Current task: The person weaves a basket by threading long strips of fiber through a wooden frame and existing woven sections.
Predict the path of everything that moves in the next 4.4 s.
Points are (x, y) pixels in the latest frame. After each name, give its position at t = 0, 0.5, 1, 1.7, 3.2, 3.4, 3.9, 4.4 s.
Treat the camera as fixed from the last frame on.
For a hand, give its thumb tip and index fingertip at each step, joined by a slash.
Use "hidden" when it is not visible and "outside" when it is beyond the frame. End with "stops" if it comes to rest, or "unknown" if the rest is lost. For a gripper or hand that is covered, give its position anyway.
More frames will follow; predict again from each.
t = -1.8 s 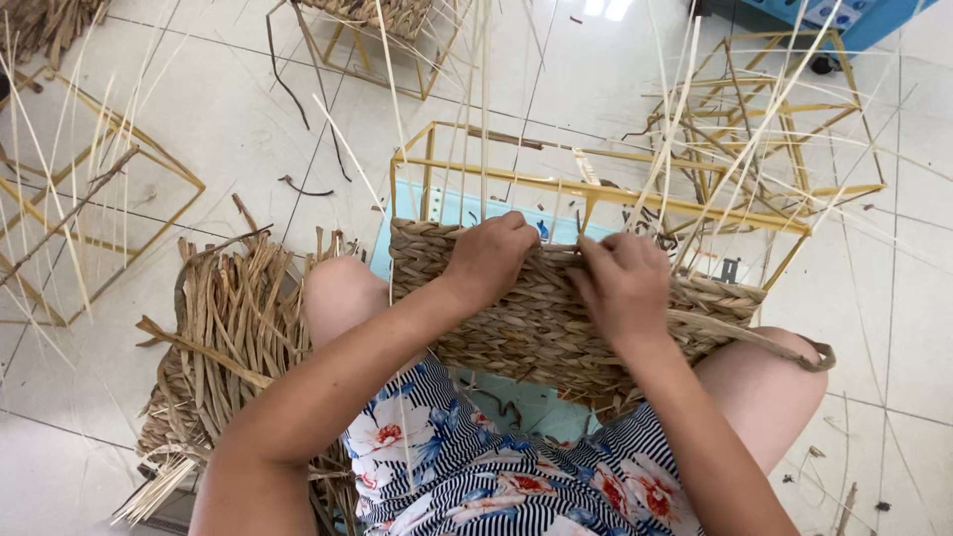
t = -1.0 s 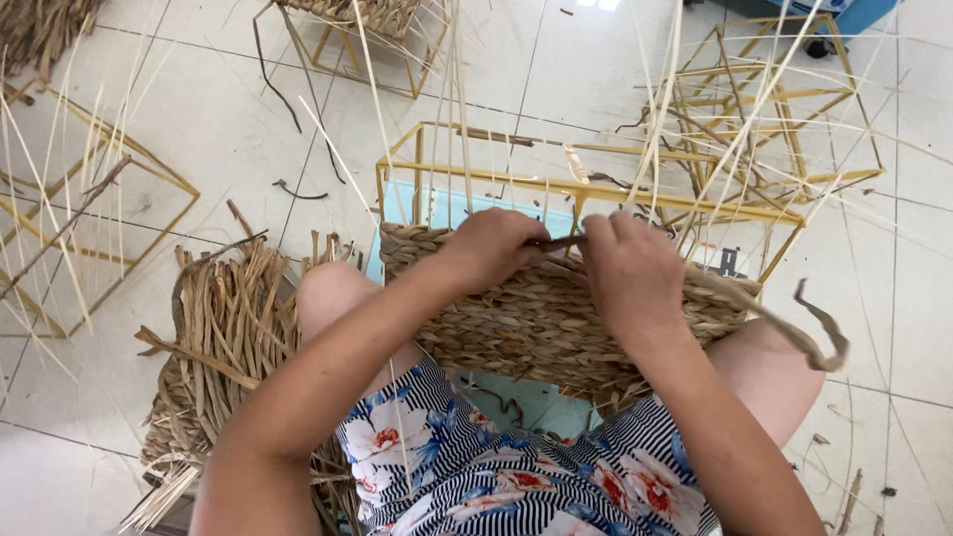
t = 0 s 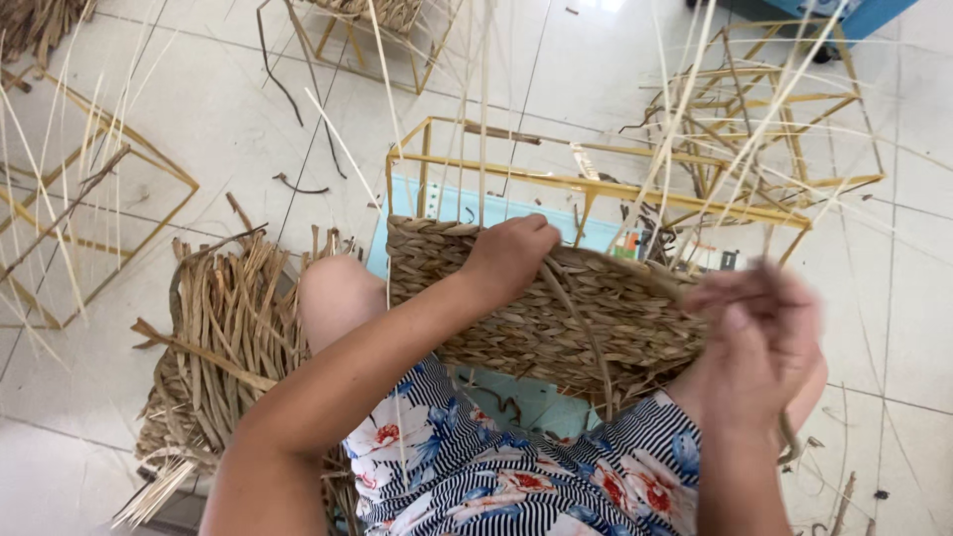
partly woven basket on yellow frame: (566, 287) (565, 290) (564, 293) (565, 290) (564, 268) stops
long tan fiber strip: (685, 301) (718, 379) hidden hidden (619, 325) stops
short brown fiber strip: (588, 331) (585, 325) (594, 251) (584, 205) (655, 241) stops
long flat tan fiber strip: (203, 354) (203, 354) (203, 354) (203, 354) (260, 380) (252, 371) (225, 374) (133, 347)
left hand: (540, 250)/(546, 243) (552, 246)/(550, 236) (559, 265)/(561, 253) (555, 238)/(551, 237) (231, 339)/(222, 348) (282, 368)/(258, 381) (228, 364)/(224, 361) (236, 367)/(256, 362)
right hand: (707, 304)/(717, 274) (600, 285)/(605, 271) (616, 259)/(629, 254) (586, 236)/(588, 226) (710, 291)/(711, 287) (745, 293)/(734, 291) (736, 298)/(718, 301) (588, 326)/(585, 324)

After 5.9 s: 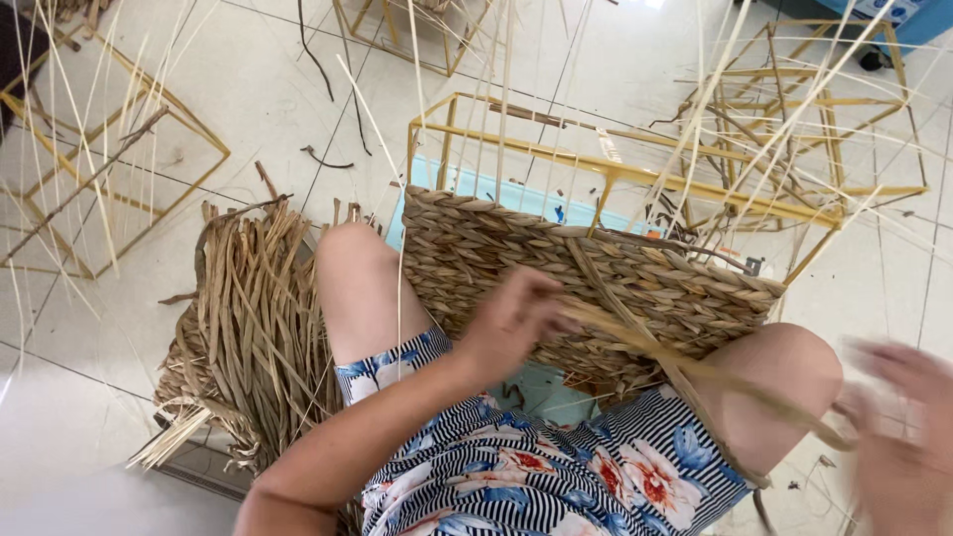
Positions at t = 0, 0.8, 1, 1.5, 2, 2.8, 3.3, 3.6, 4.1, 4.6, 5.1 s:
long tan fiber strip: (670, 372) (641, 322) (640, 316) (646, 323) (628, 315) (825, 232) (780, 280) (735, 258) (748, 287) hidden hidden
long flat tan fiber strip: (692, 365) (763, 336) (771, 303) (775, 312) (768, 328) (790, 339) (751, 417) (680, 336) (762, 396) (793, 299) (770, 253)
left hand: (553, 300)/(552, 294) (570, 218)/(578, 212) (566, 213)/(574, 208) (576, 226)/(581, 217) (586, 236)/(601, 227) (613, 234)/(614, 228) (606, 237)/(602, 234) (614, 242)/(610, 236) (627, 241)/(627, 236) (618, 260)/(627, 249) (627, 252)/(630, 239)
right hand: (748, 377)/(787, 368) (607, 232)/(616, 229) (603, 223)/(613, 220) (610, 234)/(606, 225) (634, 266)/(652, 265) (658, 254)/(656, 240) (678, 258)/(647, 254) (723, 268)/(753, 232) (658, 325)/(665, 311) (692, 256)/(695, 254) (653, 246)/(651, 221)

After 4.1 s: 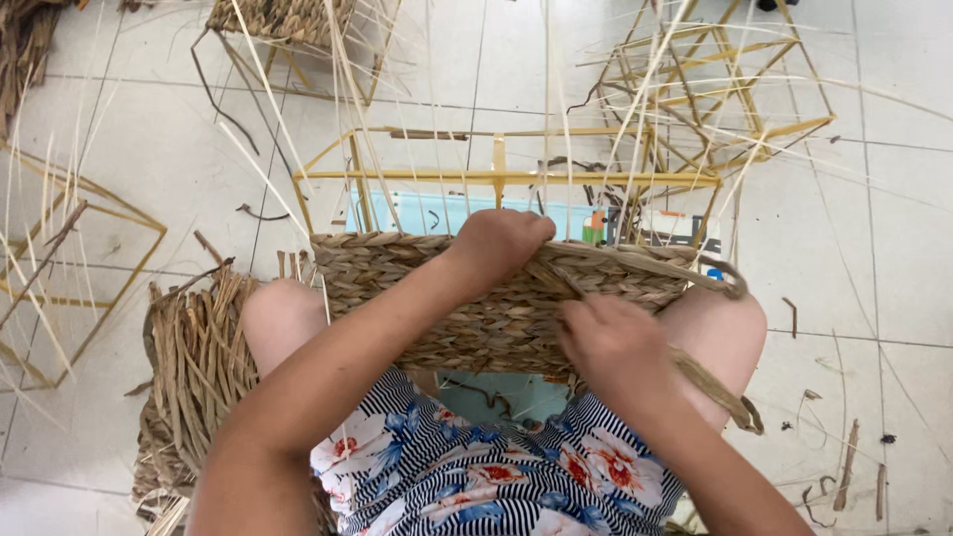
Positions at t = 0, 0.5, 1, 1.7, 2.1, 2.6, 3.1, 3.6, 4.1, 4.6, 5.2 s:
partly woven basket on yellow frame: (503, 268) (505, 268) (505, 270) (496, 270) (496, 272) (492, 270) (490, 270) (490, 271) (492, 268) (493, 266) (483, 267)
long flat tan fiber strip: (685, 365) (696, 265) (666, 226) (593, 249) (594, 253) (689, 203) (653, 253) (739, 199) (710, 265) (588, 252) (602, 251)
left hand: (538, 242)/(537, 237) (535, 261)/(542, 249) (538, 253)/(539, 240) (538, 243)/(536, 239) (544, 240)/(546, 233) (550, 242)/(546, 233) (550, 243)/(547, 234) (562, 235)/(553, 223) (546, 241)/(554, 230) (564, 225)/(555, 223) (570, 237)/(572, 230)
right hand: (577, 318)/(578, 303) (595, 244)/(597, 242) (561, 242)/(555, 218) (620, 252)/(625, 231) (610, 269)/(623, 251) (727, 237)/(747, 215) (588, 226)/(592, 233) (720, 277)/(770, 209) (605, 255)/(614, 233) (611, 247)/(625, 254) (618, 257)/(626, 254)

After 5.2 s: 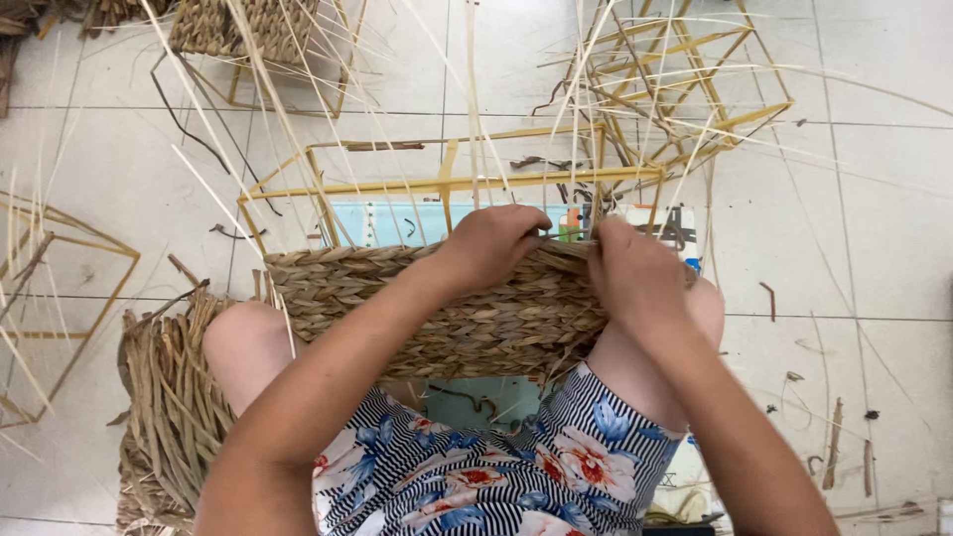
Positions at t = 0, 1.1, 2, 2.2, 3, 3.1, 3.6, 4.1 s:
long flat tan fiber strip: (570, 250) (656, 261) (818, 327) (789, 341) (661, 326) (686, 338) (715, 411) (718, 410)
left hand: (538, 238)/(540, 231) (536, 239)/(535, 231) (525, 228)/(525, 224) (532, 247)/(539, 229) (538, 234)/(531, 225) (547, 223)/(537, 215) (555, 225)/(548, 226) (564, 242)/(573, 220)
right hand: (586, 255)/(594, 252) (559, 251)/(547, 236) (628, 276)/(629, 261) (608, 292)/(622, 276) (570, 254)/(557, 223) (619, 258)/(582, 233) (591, 239)/(591, 223) (628, 248)/(628, 226)

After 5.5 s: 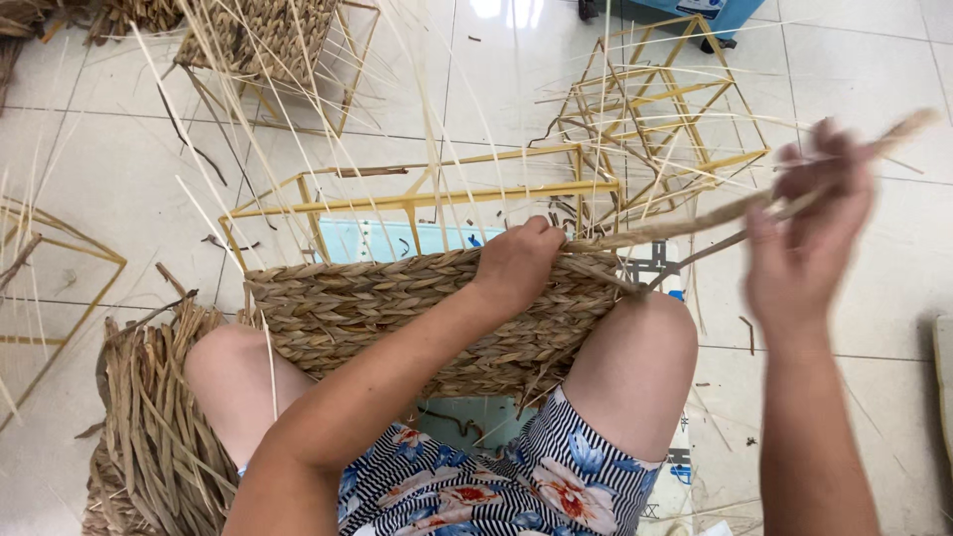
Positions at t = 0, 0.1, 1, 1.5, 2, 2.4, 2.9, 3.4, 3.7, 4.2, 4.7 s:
partly woven basket on yellow frame: (426, 286) (425, 289) (434, 288) (426, 289) (427, 290) (426, 288) (429, 285) (420, 297) (401, 305) stops
long flat tan fiber strip: (730, 213) (724, 224) (616, 264) (591, 275) (618, 284) (613, 317) (609, 272) (616, 284) (582, 280) stops
wide tan fiber strip: hidden hidden hidden hidden hidden hidden hidden hidden hidden (196, 453) (221, 469)
left hand: (551, 252)/(552, 246) (559, 249)/(554, 248) (566, 244)/(565, 238) (573, 255)/(577, 250) (571, 261)/(569, 256) (569, 240)/(565, 232) (585, 247)/(577, 248) (568, 255)/(565, 227) (158, 283)/(146, 277) (199, 440)/(171, 446) (220, 429)/(221, 444)
right hand: (764, 199)/(873, 139) (766, 210)/(864, 161) (644, 262)/(652, 258) (608, 295)/(618, 280) (619, 260)/(606, 227) (601, 321)/(585, 282) (626, 250)/(632, 241) (676, 258)/(688, 232) (654, 316)/(658, 301) (643, 319)/(644, 307) (657, 321)/(656, 310)

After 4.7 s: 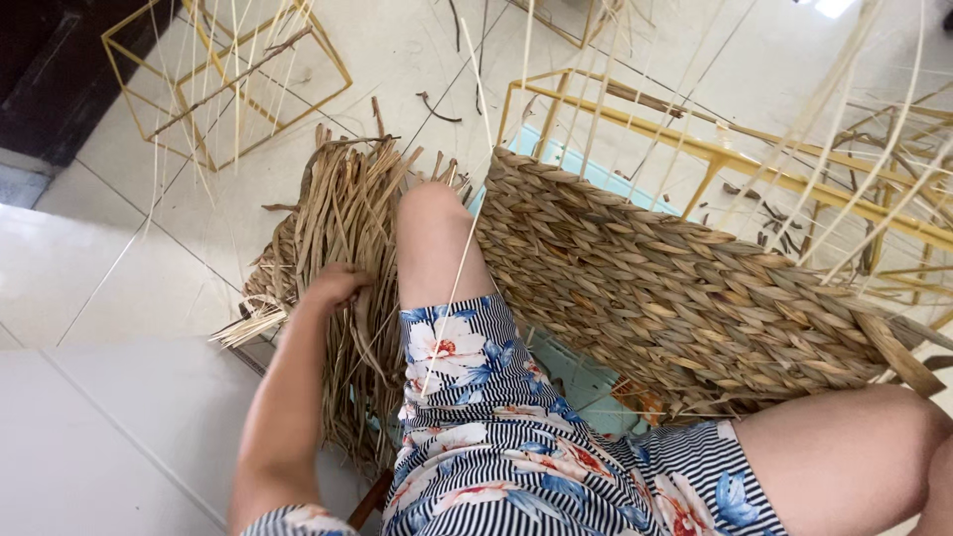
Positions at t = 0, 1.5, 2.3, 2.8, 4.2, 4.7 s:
long flat tan fiber strip: (896, 351) (896, 351) (909, 369) (882, 352) (942, 377) (944, 378)
wide tan fiber strip: (362, 305) (889, 419) outside outside outside outside
left hand: (375, 273)/(369, 284) (730, 362)/(742, 350) (866, 320)/(871, 308) (880, 312)/(876, 307) (894, 336)/(895, 323) (892, 336)/(889, 322)
right hand: (905, 431)/(913, 419) (880, 439)/(910, 403) (928, 357)/(947, 344) (890, 339)/(903, 331) (926, 323)/(917, 311) outside

